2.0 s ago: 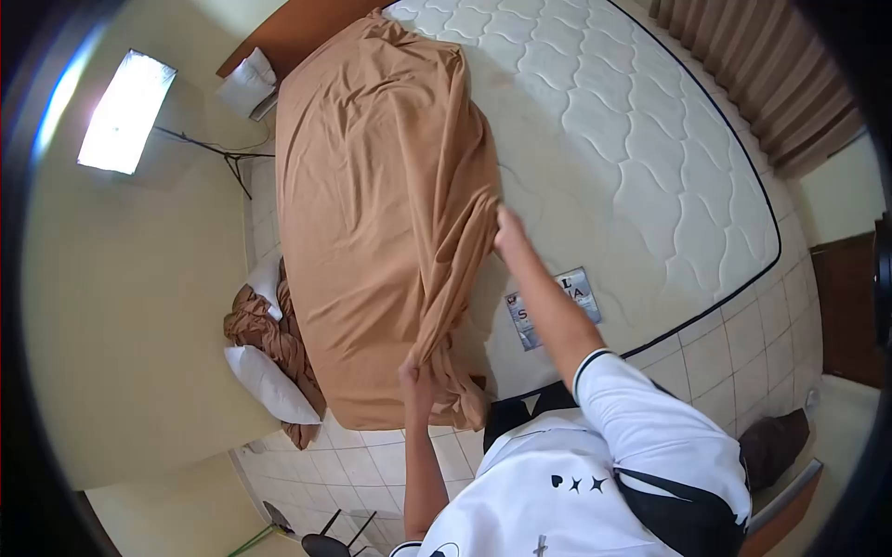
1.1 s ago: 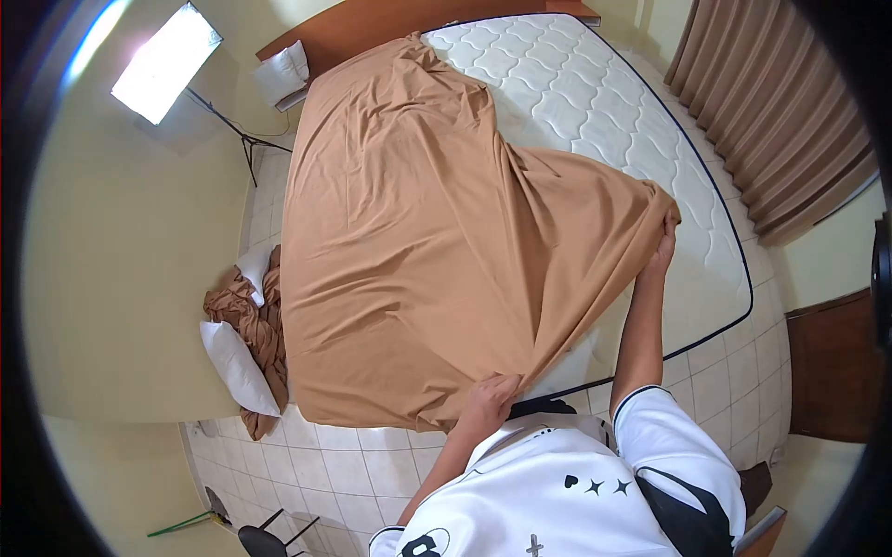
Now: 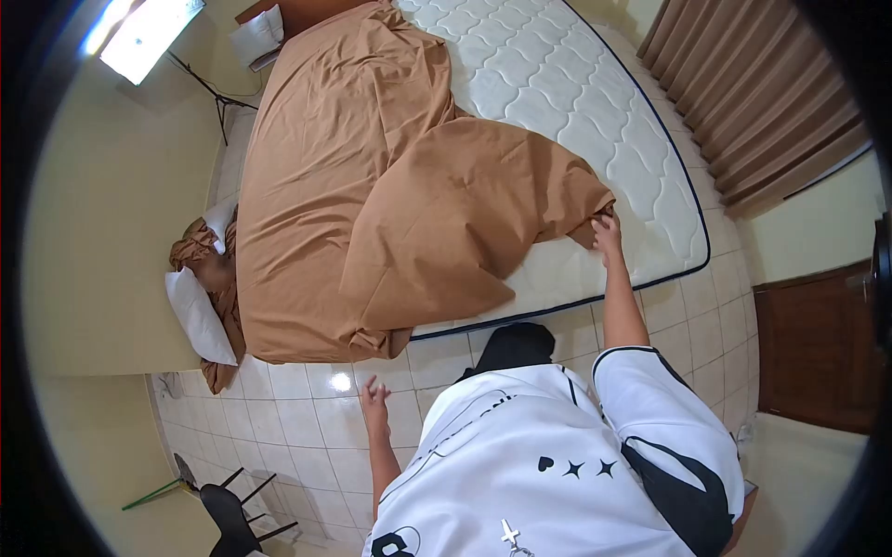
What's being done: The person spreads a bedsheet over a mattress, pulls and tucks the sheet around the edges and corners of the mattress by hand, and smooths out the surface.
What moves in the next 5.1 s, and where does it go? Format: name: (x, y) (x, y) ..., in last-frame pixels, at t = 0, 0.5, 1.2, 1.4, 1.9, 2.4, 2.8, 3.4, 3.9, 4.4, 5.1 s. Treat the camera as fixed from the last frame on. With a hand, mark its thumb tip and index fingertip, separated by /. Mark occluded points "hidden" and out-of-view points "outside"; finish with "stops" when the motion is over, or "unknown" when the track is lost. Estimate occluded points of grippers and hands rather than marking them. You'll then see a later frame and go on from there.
brown bedsheet: (390, 181) (381, 156) (412, 202) (425, 224) (453, 268) (470, 240) (497, 247) (556, 275) (552, 266) (564, 252) (579, 234)
left hand: (381, 385)/(375, 376) (460, 311)/(459, 316) (507, 290)/(502, 302) (508, 322)/(504, 318) (575, 399)/(566, 404) (612, 341)/(603, 349) (635, 295)/(637, 301) (666, 315)/(663, 310) (694, 294)/(692, 292) (695, 310)/(692, 309) (694, 304)/(691, 302)
right hand: (588, 220)/(599, 212) (587, 201)/(598, 195) (697, 183)/(700, 190) (728, 187)/(724, 195) (750, 206)/(744, 209) (666, 233)/(668, 212) (658, 223)/(666, 208) (708, 238)/(710, 237) (655, 210)/(654, 196) (737, 170)/(737, 162) (671, 175)/(667, 168)

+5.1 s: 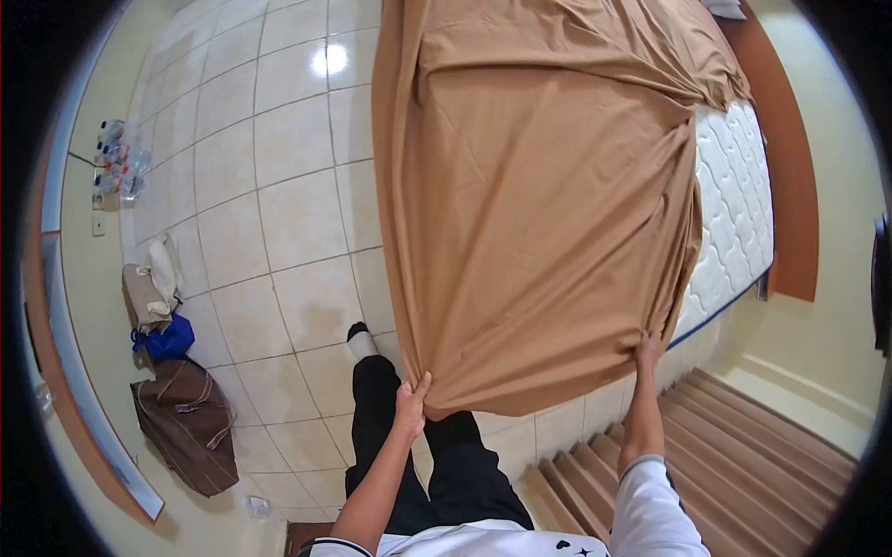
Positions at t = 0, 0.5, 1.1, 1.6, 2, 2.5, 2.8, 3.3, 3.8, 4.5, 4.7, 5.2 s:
brown bedsheet: (557, 111) (550, 91) (515, 77) (475, 103) (463, 129) (458, 160) (450, 187) (491, 193) (506, 211) (501, 201) (501, 209) (496, 210)
left hand: (427, 374)/(430, 370) (439, 379)/(441, 376) (453, 393)/(453, 391) (414, 380)/(429, 380) (431, 372)/(438, 380) (440, 379)/(446, 389) (433, 375)/(440, 383) (446, 398)/(460, 393) (456, 407)/(463, 403) (425, 370)/(440, 364) (426, 379)/(433, 375) (433, 381)/(439, 386)
right hand: (643, 330)/(650, 326) (635, 341)/(648, 333) (638, 353)/(640, 357) (590, 367)/(593, 372) (558, 369)/(564, 368) (552, 366)/(556, 368) (531, 378)/(540, 381) (586, 365)/(591, 367) (590, 413)/(587, 410) (615, 376)/(605, 375) (621, 382)/(614, 382) (642, 363)/(661, 365)

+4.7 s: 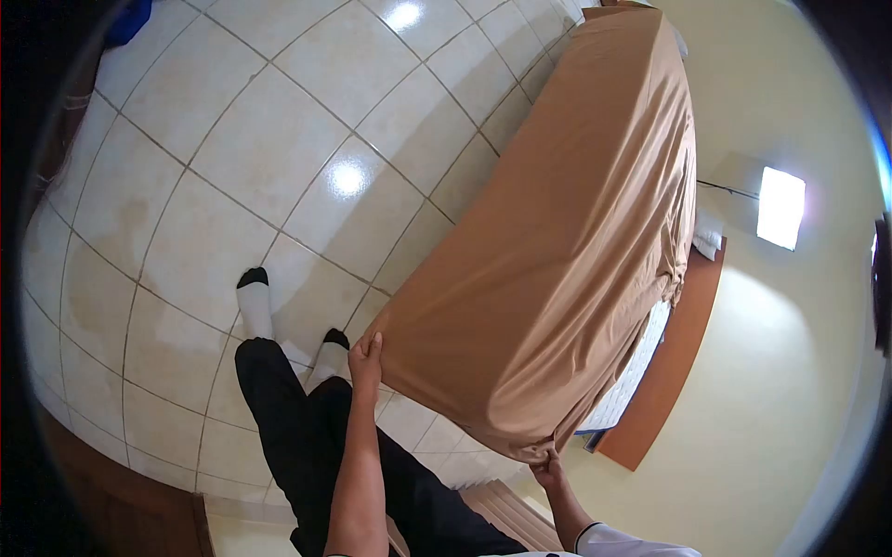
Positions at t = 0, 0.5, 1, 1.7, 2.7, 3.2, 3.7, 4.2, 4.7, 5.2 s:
brown bedsheet: (599, 230) (621, 227) (620, 238) (620, 227) (599, 218) (598, 217) (614, 215) (657, 189) (624, 196) (624, 196)
left hand: (381, 335)/(381, 335) (381, 342)/(380, 353) (381, 354)/(377, 362) (400, 346)/(393, 356) (461, 256)/(451, 248) (454, 271)/(449, 276) (423, 268)/(417, 274) (408, 291)/(400, 274) (537, 49)/(528, 47) (604, 18)/(590, 20)
right hand: (552, 442)/(539, 441) (579, 431)/(577, 443) (588, 425)/(586, 430) (596, 376)/(587, 385) (584, 385)/(574, 387) (584, 383)/(574, 383) (596, 389)/(588, 394) (581, 380)/(596, 375) (591, 358)/(618, 345) (669, 298)/(673, 301)

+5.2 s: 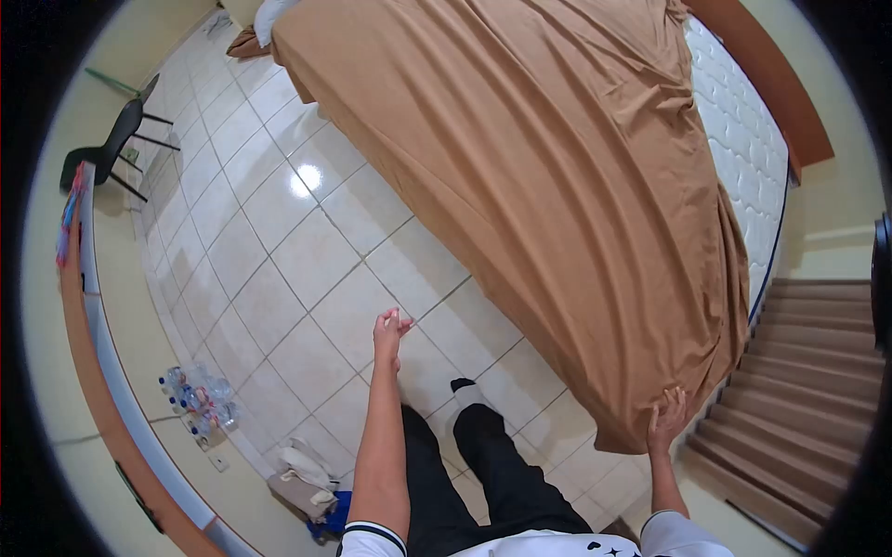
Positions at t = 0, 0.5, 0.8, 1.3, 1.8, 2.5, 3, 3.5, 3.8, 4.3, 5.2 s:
brown bedsheet: (571, 118) (571, 118) (571, 118) (564, 196) (566, 164) (509, 123) (592, 203) (602, 217) (604, 225) (610, 231) (589, 217)
left hand: (394, 312)/(396, 309) (384, 220)/(393, 225) (403, 200)/(409, 213) (410, 202)/(420, 199) (409, 206)/(420, 202) (349, 170)/(354, 168) (351, 154)/(355, 151) (356, 149)/(349, 145) (380, 195)/(367, 179) (415, 217)/(427, 217) (416, 228)/(421, 222)
right hand: (660, 406)/(669, 393) (552, 376)/(542, 368) (539, 349)/(529, 342) (521, 336)/(527, 327) (516, 336)/(525, 334) (545, 371)/(548, 364) (550, 391)/(551, 385) (582, 437)/(589, 425) (591, 444)/(595, 437) (585, 432)/(586, 428) (575, 427)/(579, 421)

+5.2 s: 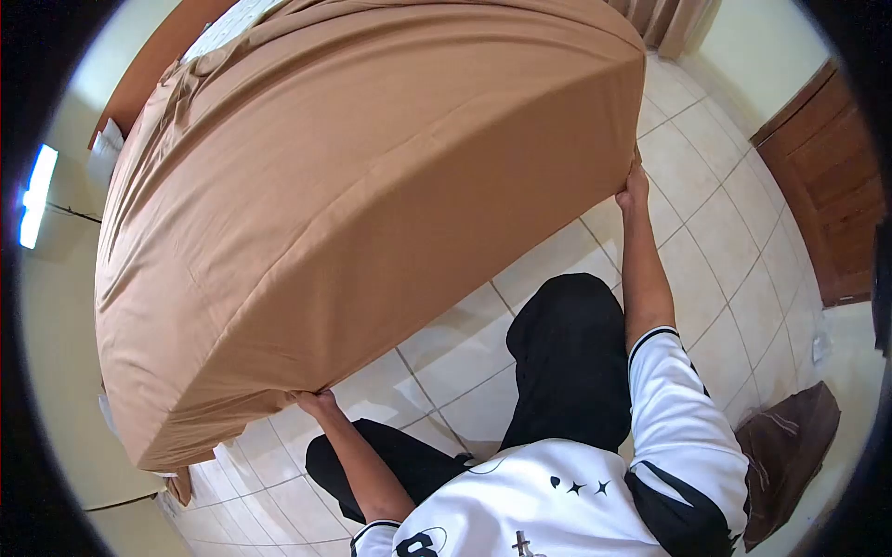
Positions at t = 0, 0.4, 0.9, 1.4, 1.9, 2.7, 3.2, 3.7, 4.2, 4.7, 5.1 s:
brown bedsheet: (328, 139) (304, 165) (216, 153) (216, 153) (216, 153) (216, 153) (216, 153) (216, 153) (216, 153) (216, 153) outside
left hand: (285, 379)/(286, 370) (305, 381)/(303, 378) (195, 409)/(173, 415) (172, 364)/(167, 343) (161, 424)/(130, 365) (426, 276)/(378, 179) outside outside outside outside outside
right hand: (632, 153)/(623, 149) (648, 165)/(641, 161) (538, 66)/(526, 37) (534, 50)/(518, 33) (826, 282)/(812, 229) unknown

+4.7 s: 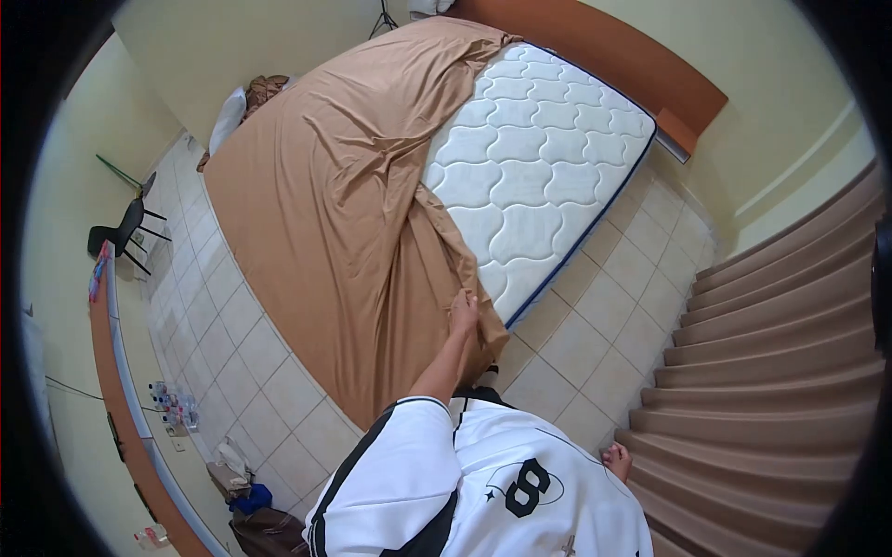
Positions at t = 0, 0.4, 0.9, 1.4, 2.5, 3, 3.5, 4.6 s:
brown bedsheet: (341, 195) (367, 171) (387, 157) (398, 136) (506, 85) (555, 55) (560, 59) (633, 112)
left hand: (474, 298)/(470, 292) (493, 277)/(486, 267) (486, 240)/(466, 236) (499, 224)/(497, 224) (579, 196)/(568, 195) (641, 139)/(636, 141) (665, 150)/(660, 154) (692, 218)/(688, 219)
right hand: (613, 445)/(611, 442) (626, 418)/(623, 417) (686, 325)/(684, 325) (627, 225)/(624, 227) (612, 149)/(605, 158) (617, 127)/(611, 140) (601, 101)/(590, 103) (732, 143)/(726, 141)

